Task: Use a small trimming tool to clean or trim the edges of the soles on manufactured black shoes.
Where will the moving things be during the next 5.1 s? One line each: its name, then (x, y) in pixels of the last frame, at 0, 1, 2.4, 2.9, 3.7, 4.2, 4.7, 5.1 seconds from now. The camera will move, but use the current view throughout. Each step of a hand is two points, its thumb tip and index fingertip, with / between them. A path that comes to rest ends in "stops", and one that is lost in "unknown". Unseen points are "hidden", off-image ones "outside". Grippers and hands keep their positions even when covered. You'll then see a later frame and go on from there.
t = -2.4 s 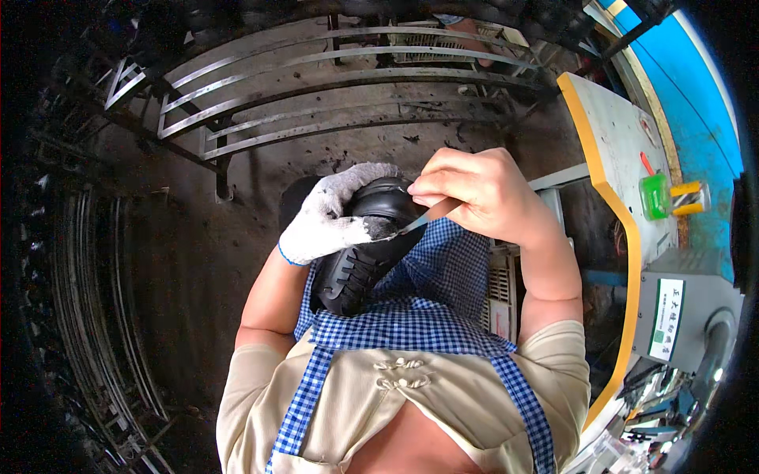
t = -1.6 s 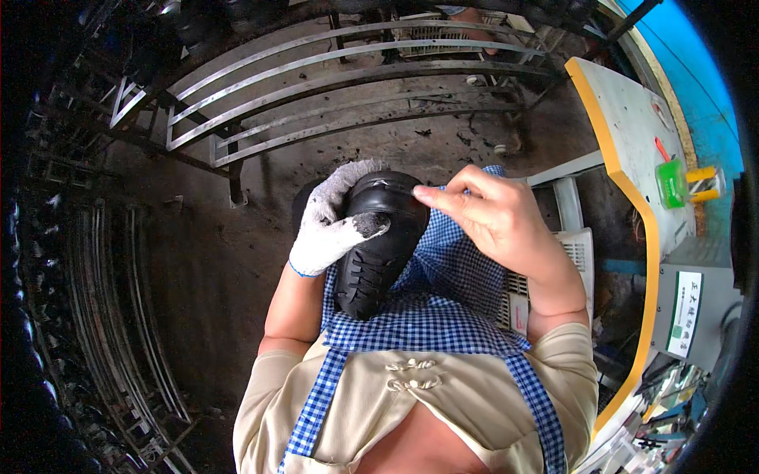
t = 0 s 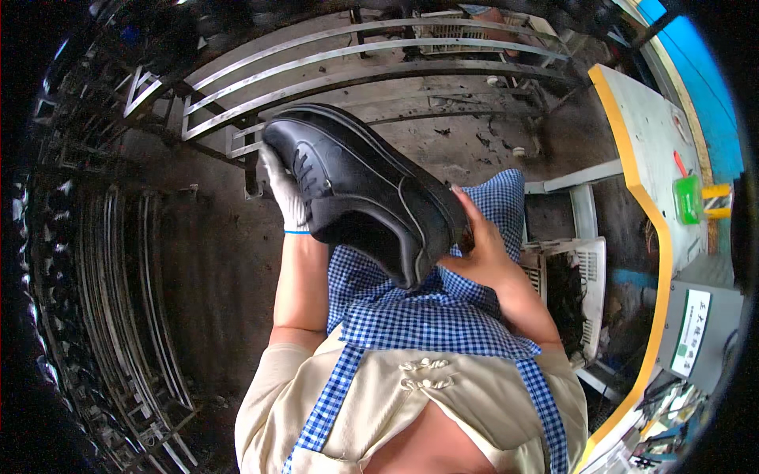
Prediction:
black lace-up shoe: (365, 190) (443, 155) (377, 160) (384, 203) stops
small trimming knife: hidden (553, 144) (442, 212) (444, 200) (429, 196) (426, 194) (423, 186) (429, 191)
left hand: (260, 149)/(299, 132) (345, 149)/(347, 133) (397, 208)/(392, 181) (387, 241)/(397, 211) (397, 245)/(405, 220) (396, 229)/(403, 210) (398, 230)/(404, 207) (390, 242)/(405, 223)
right hand: (430, 264)/(454, 186) (502, 200)/(526, 140) (437, 224)/(447, 173) (469, 214)/(450, 183) (465, 215)/(438, 199) (461, 210)/(433, 194) (457, 206)/(434, 189) (464, 210)/(440, 193)

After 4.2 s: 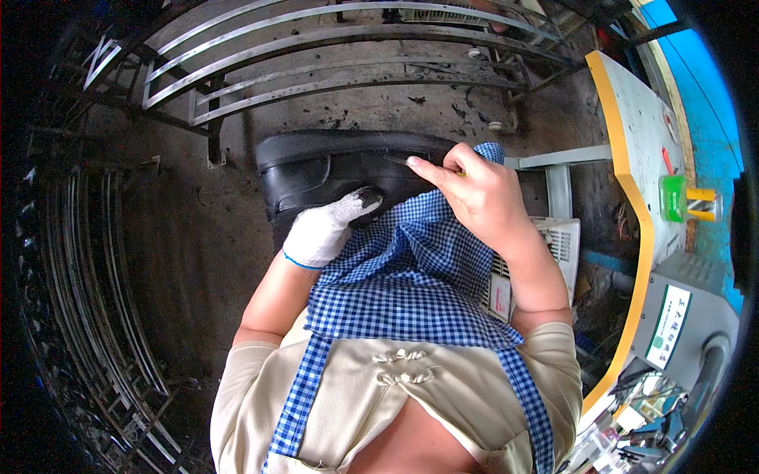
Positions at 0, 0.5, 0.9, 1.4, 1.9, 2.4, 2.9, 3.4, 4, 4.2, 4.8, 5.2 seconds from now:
black lace-up shoe: (352, 174) (353, 174) (355, 173) (356, 175) (332, 147) (237, 95) (236, 45) (220, 123) (172, 254) (169, 297) (154, 264) (171, 282)
small trimming knife: (406, 162) (403, 153) (410, 159) (407, 162) (483, 100) (529, 41) hidden hidden hidden hidden hidden hidden
metal shoe rack: (346, 39) (346, 39) (346, 39) (346, 39) (346, 39) (346, 39) (336, 22) (329, 52) (272, 121) (230, 178) (198, 173) (202, 202)
left hand: (370, 200)/(377, 178) (372, 201)/(379, 175) (361, 213)/(379, 193) (352, 220)/(378, 198) (333, 176)/(327, 153) (208, 48)/(193, 47) (175, 7)/(192, 3) (148, 76)/(167, 66) (104, 263)/(114, 236) (108, 302)/(114, 279) (106, 272)/(112, 254) (126, 299)/(130, 287)
right hand: (443, 182)/(414, 163) (438, 178)/(415, 157) (447, 183)/(421, 162) (439, 181)/(421, 164) (481, 127)/(483, 106) (531, 47)/(515, 44) (589, 34)/(575, 23) (577, 17)/(569, 6) outside outside outside (358, 4)/(341, 1)

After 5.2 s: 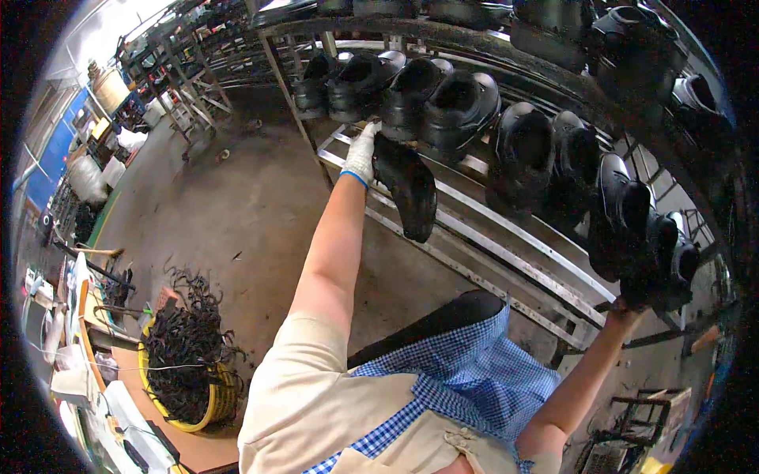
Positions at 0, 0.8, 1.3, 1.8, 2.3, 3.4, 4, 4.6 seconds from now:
black lace-up shoe: (406, 186) (433, 284) (553, 331) (555, 349) (597, 359) (692, 259) (692, 259) hidden
black lace-up shoe: (678, 261) (678, 261) (678, 261) (678, 261) (678, 261) (689, 243) (587, 353) (512, 349)
small trimming knife: hidden hidden (584, 362) (593, 394) (598, 419) (670, 252) (611, 307) (546, 349)
metal shoe rack: (486, 219) (543, 259) stops
left hand: (377, 124)/(385, 129) (394, 231)/(390, 222) (493, 306)/(500, 292) (498, 345)/(511, 319) (526, 352)/(547, 332) (479, 351)/(492, 340) (503, 338)/(519, 312) (515, 331)/(530, 302)
right hand: (645, 302)/(643, 287) (618, 285)/(605, 279) (554, 347)/(574, 334) (554, 361)/(579, 347) (593, 411)/(595, 396) (651, 246)/(680, 255) (569, 415)/(571, 402) (540, 365)/(547, 348)

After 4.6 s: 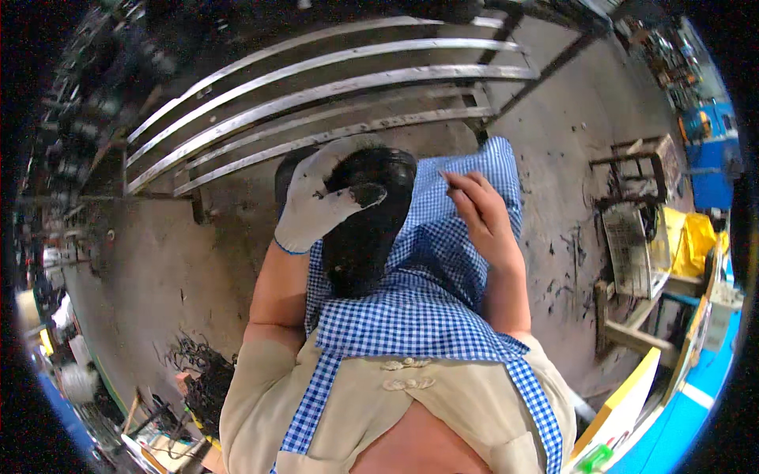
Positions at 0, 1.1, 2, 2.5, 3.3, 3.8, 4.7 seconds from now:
black lace-up shoe: (363, 223) (384, 234) (390, 244) (389, 251) (393, 242) (388, 240) (360, 187)
small trimming knife: (446, 179) (424, 192) (429, 239) (437, 233) (448, 218) (436, 198) (473, 240)
left hand: (377, 189)/(368, 145) (404, 213)/(403, 167) (418, 230)/(427, 194) (427, 235)/(435, 201) (411, 223)/(413, 185) (406, 218)/(405, 180) (269, 137)/(299, 117)
right hand: (454, 200)/(446, 177) (460, 220)/(439, 198) (465, 227)/(453, 216) (461, 231)/(464, 213) (478, 241)/(464, 223) (469, 226)/(453, 206) (434, 263)/(472, 188)

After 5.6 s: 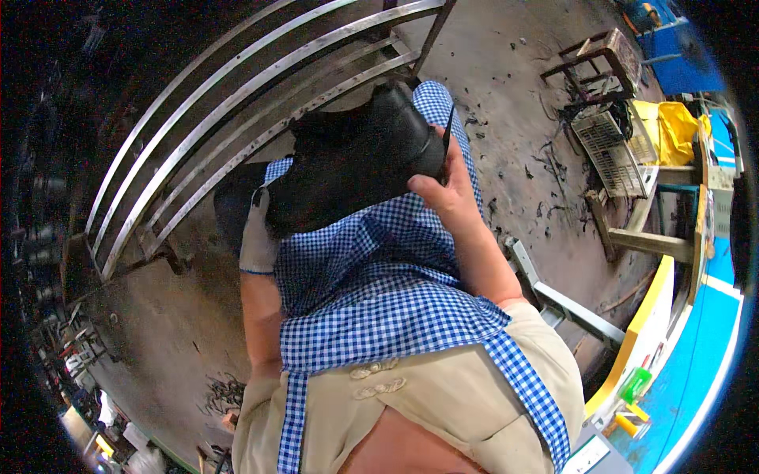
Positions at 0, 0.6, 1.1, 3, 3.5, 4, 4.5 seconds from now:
black lace-up shoe: (353, 160) (327, 180) (328, 175) (319, 181) (318, 175) (313, 183) (314, 187)
small trimming knife: (447, 133) (382, 171) (388, 170) (348, 209) (384, 204) (359, 211) (368, 201)
left hand: (268, 195)/(274, 183) (309, 189)/(301, 166) (332, 200)/(316, 178) (357, 208)/(349, 184) (336, 200)/(326, 183) (358, 217)/(349, 189) (360, 219)/(352, 190)
right hand: (404, 189)/(423, 129) (356, 216)/(356, 134) (373, 163)/(365, 154) (373, 189)/(376, 179) (380, 189)/(373, 168) (388, 201)/(370, 177) (378, 200)/(377, 178)

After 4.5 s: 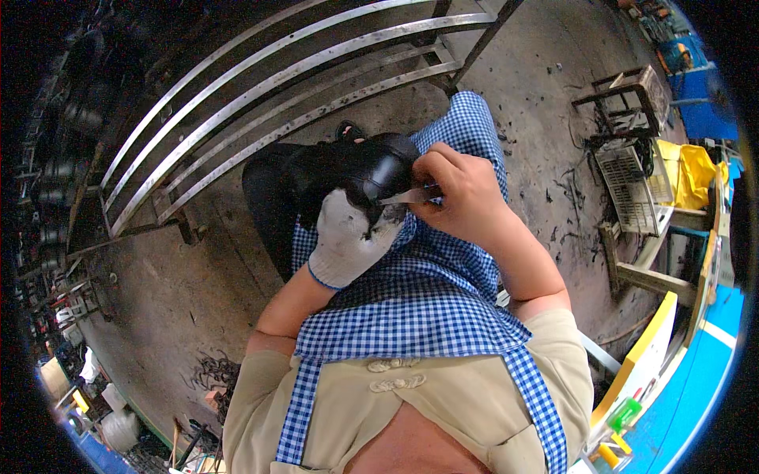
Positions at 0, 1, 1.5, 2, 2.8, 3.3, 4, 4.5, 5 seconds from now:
black lace-up shoe: (358, 173) (367, 179) (366, 179) (376, 175) (354, 161) (404, 166) (482, 44) outside outside
small trimming knife: (409, 196) (407, 226) (406, 224) (466, 167) (461, 200) (503, 177) (495, 71) outside outside
left hand: (398, 212)/(396, 183) (403, 211)/(398, 188) (406, 210)/(398, 182) (377, 204)/(369, 178) (295, 205)/(303, 166) (367, 208)/(358, 181) (385, 176)/(391, 137) (382, 215)/(395, 190) (290, 170)/(292, 149)
right hand: (418, 196)/(422, 175) (427, 204)/(417, 178) (423, 193)/(419, 173) (452, 164)/(448, 151) (421, 211)/(434, 172) (460, 194)/(481, 148) (488, 146)/(454, 130) outside outside

